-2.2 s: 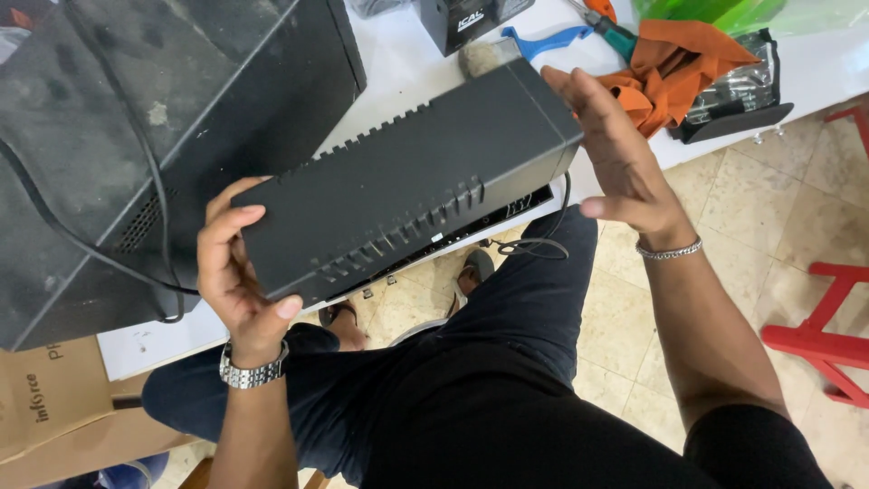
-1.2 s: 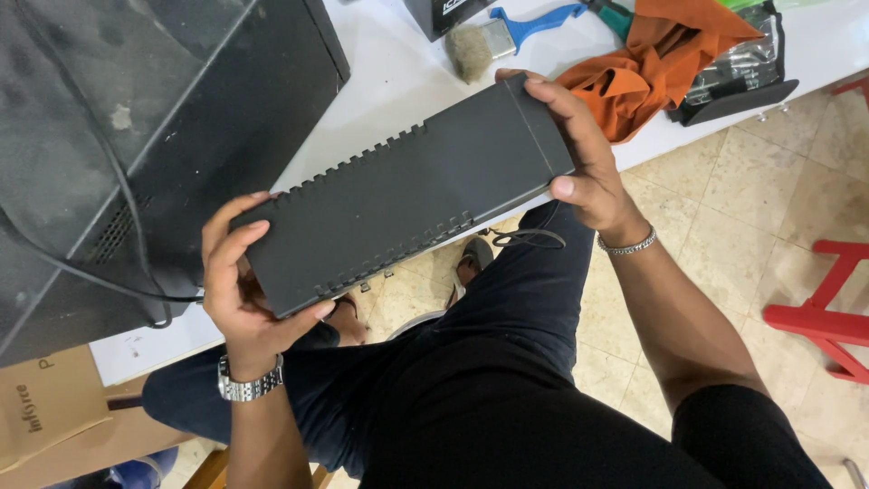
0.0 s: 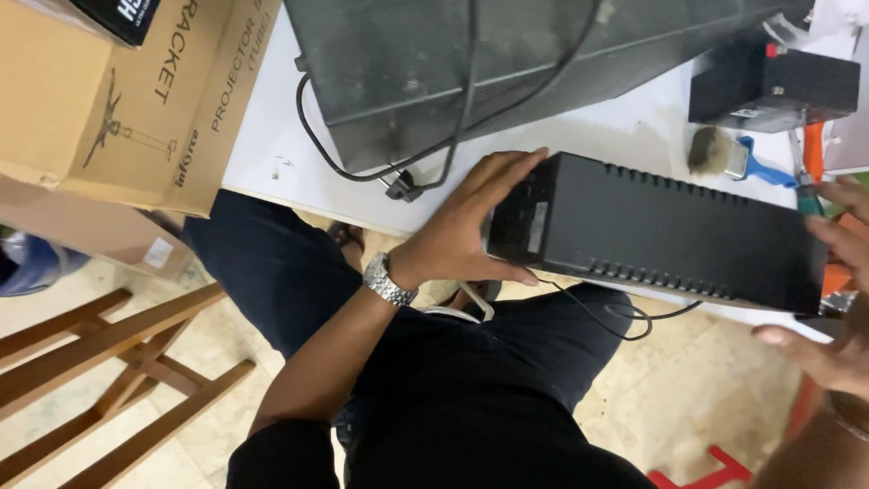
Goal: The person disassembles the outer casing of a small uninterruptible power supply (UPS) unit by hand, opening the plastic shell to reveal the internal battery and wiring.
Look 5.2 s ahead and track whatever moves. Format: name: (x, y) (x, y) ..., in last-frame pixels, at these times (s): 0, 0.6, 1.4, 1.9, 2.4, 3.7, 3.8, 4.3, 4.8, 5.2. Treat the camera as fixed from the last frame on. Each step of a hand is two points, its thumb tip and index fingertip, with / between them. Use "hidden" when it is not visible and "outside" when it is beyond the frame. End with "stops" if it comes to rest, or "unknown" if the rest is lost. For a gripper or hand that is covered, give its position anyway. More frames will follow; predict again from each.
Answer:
black vented UPS cover: (679, 234) (640, 219) (620, 219) (653, 233) (750, 244) (779, 251) (788, 253) (801, 250) (795, 253) (792, 252)
left hand: (539, 286)/(542, 155) (536, 289)/(532, 157) (538, 290)/(532, 165) (565, 295)/(563, 143) (709, 336)/(751, 216) (738, 304)/(795, 209) (744, 306)/(805, 214) (754, 300)/(833, 199) (743, 305)/(834, 210) (747, 307)/(822, 215)
right hand: (762, 330)/(811, 215) (586, 278)/(600, 167) (563, 273)/(580, 172) (733, 276)/(757, 181) (731, 309)/(740, 279) (734, 301)/(755, 232) (730, 301)/(753, 233) (700, 297)/(743, 231) (707, 299)/(742, 230) (689, 295)/(739, 230)

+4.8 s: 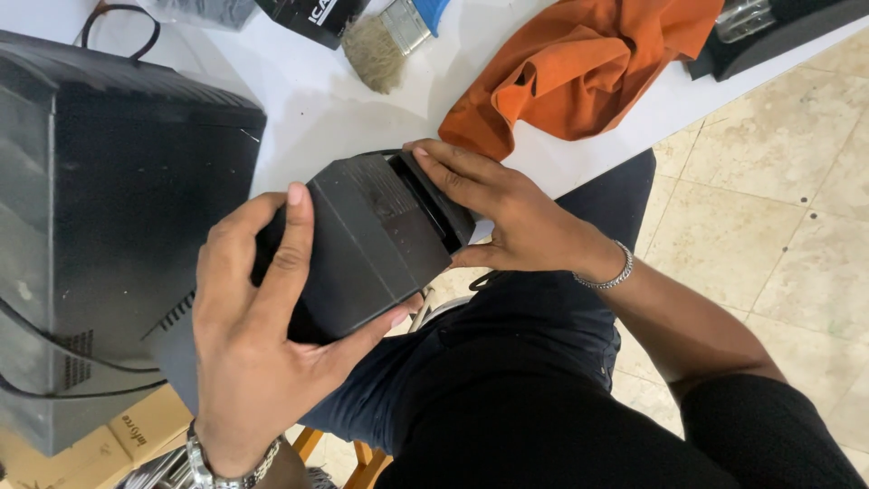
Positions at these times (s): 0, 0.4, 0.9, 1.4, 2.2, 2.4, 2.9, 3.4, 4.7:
black vented UPS cover: (312, 274) (305, 281) (311, 276) (314, 273) (306, 284) (306, 287) (298, 296) (299, 302) (293, 310)
left hand: (407, 300)/(299, 189) (414, 298)/(314, 191) (414, 304)/(308, 205) (418, 302)/(307, 198) (405, 308)/(303, 196) (410, 307)/(305, 200) (406, 314)/(299, 202) (408, 313)/(294, 209) (418, 323)/(301, 224)
right hand: (445, 268)/(418, 156) (439, 268)/(419, 156) (447, 264)/(419, 156) (443, 272)/(417, 158) (435, 280)/(417, 166) (425, 283)/(415, 167) (420, 282)/(421, 195) (402, 292)/(438, 279) (401, 326)/(441, 292)

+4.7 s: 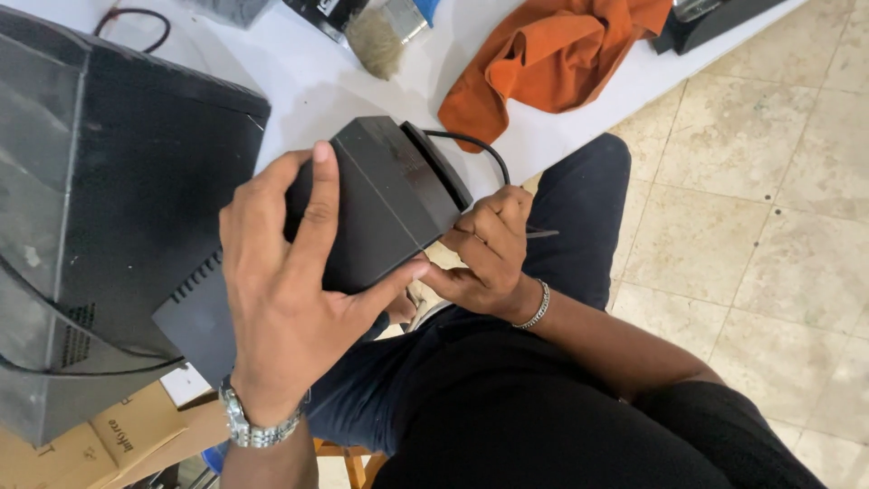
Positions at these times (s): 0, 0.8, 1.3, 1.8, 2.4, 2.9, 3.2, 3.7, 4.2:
black vented UPS cover: (319, 238) (310, 239) (304, 251) (298, 258) (301, 260) (286, 272) (294, 263) (321, 255) (278, 282)
left hand: (433, 257)/(329, 150) (425, 247)/(338, 136) (432, 245)/(346, 140) (435, 231)/(343, 131) (429, 241)/(344, 136) (298, 377)/(177, 337) (305, 353)/(169, 320) (307, 343)/(205, 285) (326, 345)/(217, 280)
right hand: (415, 267)/(449, 244) (415, 249)/(437, 239) (425, 248)/(473, 195) (446, 230)/(459, 188) (465, 240)/(450, 173) (384, 243)/(353, 142) (398, 227)/(371, 129) (428, 210)/(385, 116) (303, 389)/(232, 283)

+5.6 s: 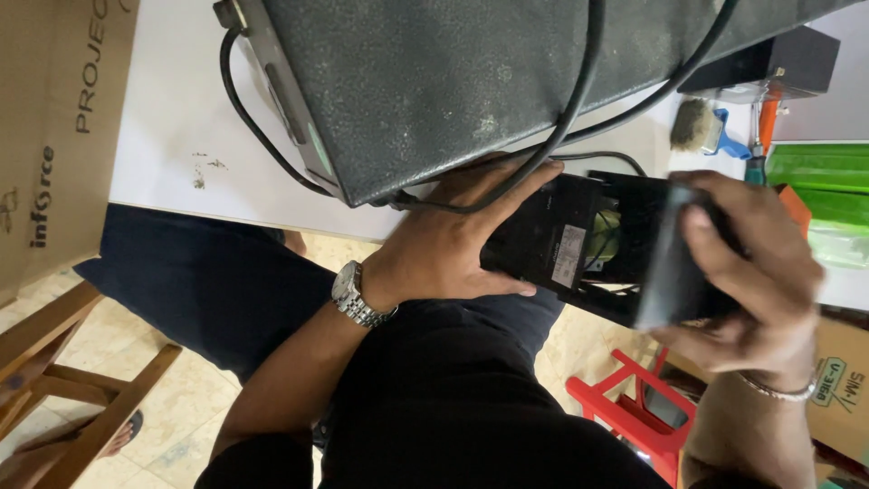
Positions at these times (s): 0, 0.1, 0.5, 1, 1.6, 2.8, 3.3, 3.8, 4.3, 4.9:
black vented UPS cover: (693, 255) (690, 260) (686, 252) (669, 245) (697, 262) (722, 210) (729, 221) (702, 233) (693, 237) (735, 250)
left hand: (537, 298)/(550, 169) (535, 298)/(548, 170) (537, 299)/(548, 175) (540, 299)/(549, 167) (597, 322)/(629, 174) (635, 249)/(678, 91) (627, 257)/(682, 105) (582, 271)/(648, 122) (551, 270)/(579, 120) (589, 287)/(635, 131)
right hand: (639, 318)/(678, 217) (646, 323)/(690, 220) (627, 311)/(656, 212) (599, 307)/(630, 207) (727, 343)/(761, 232) (767, 276)/(803, 203) (797, 282)/(807, 214) (751, 301)/(784, 244) (741, 312)/(797, 266) (782, 332)/(832, 264)

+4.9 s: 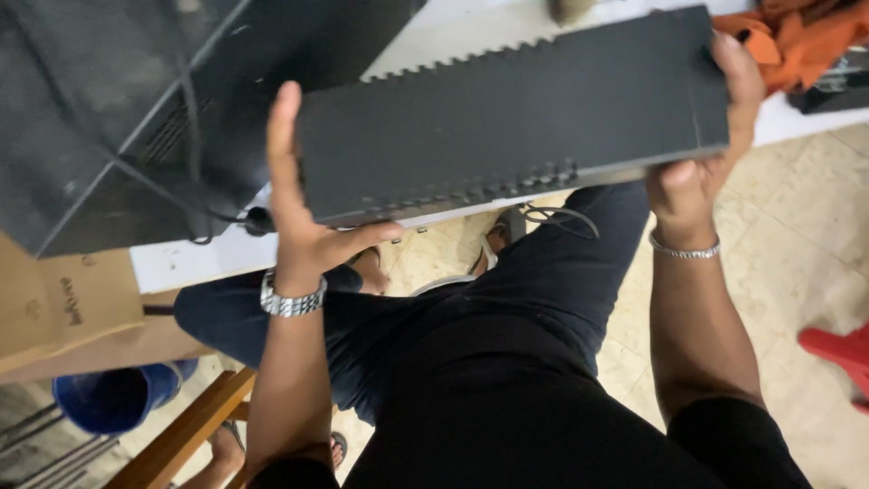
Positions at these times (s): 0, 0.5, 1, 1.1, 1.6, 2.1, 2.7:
black vented UPS cover: (509, 120) (491, 89) (477, 65) (469, 62) (462, 63) (459, 50) (451, 60)
left hand: (398, 228)/(279, 95) (345, 168)/(276, 56) (343, 111)/(304, 50) (344, 102)/(304, 48) (347, 92)/(302, 41) (358, 82)/(303, 32) (360, 91)/(302, 37)
right hand: (683, 174)/(722, 45) (619, 167)/outside (638, 88)/outside (654, 103)/(692, 46) (584, 179)/(599, 118) (585, 177)/(596, 103) (608, 158)/(591, 116)

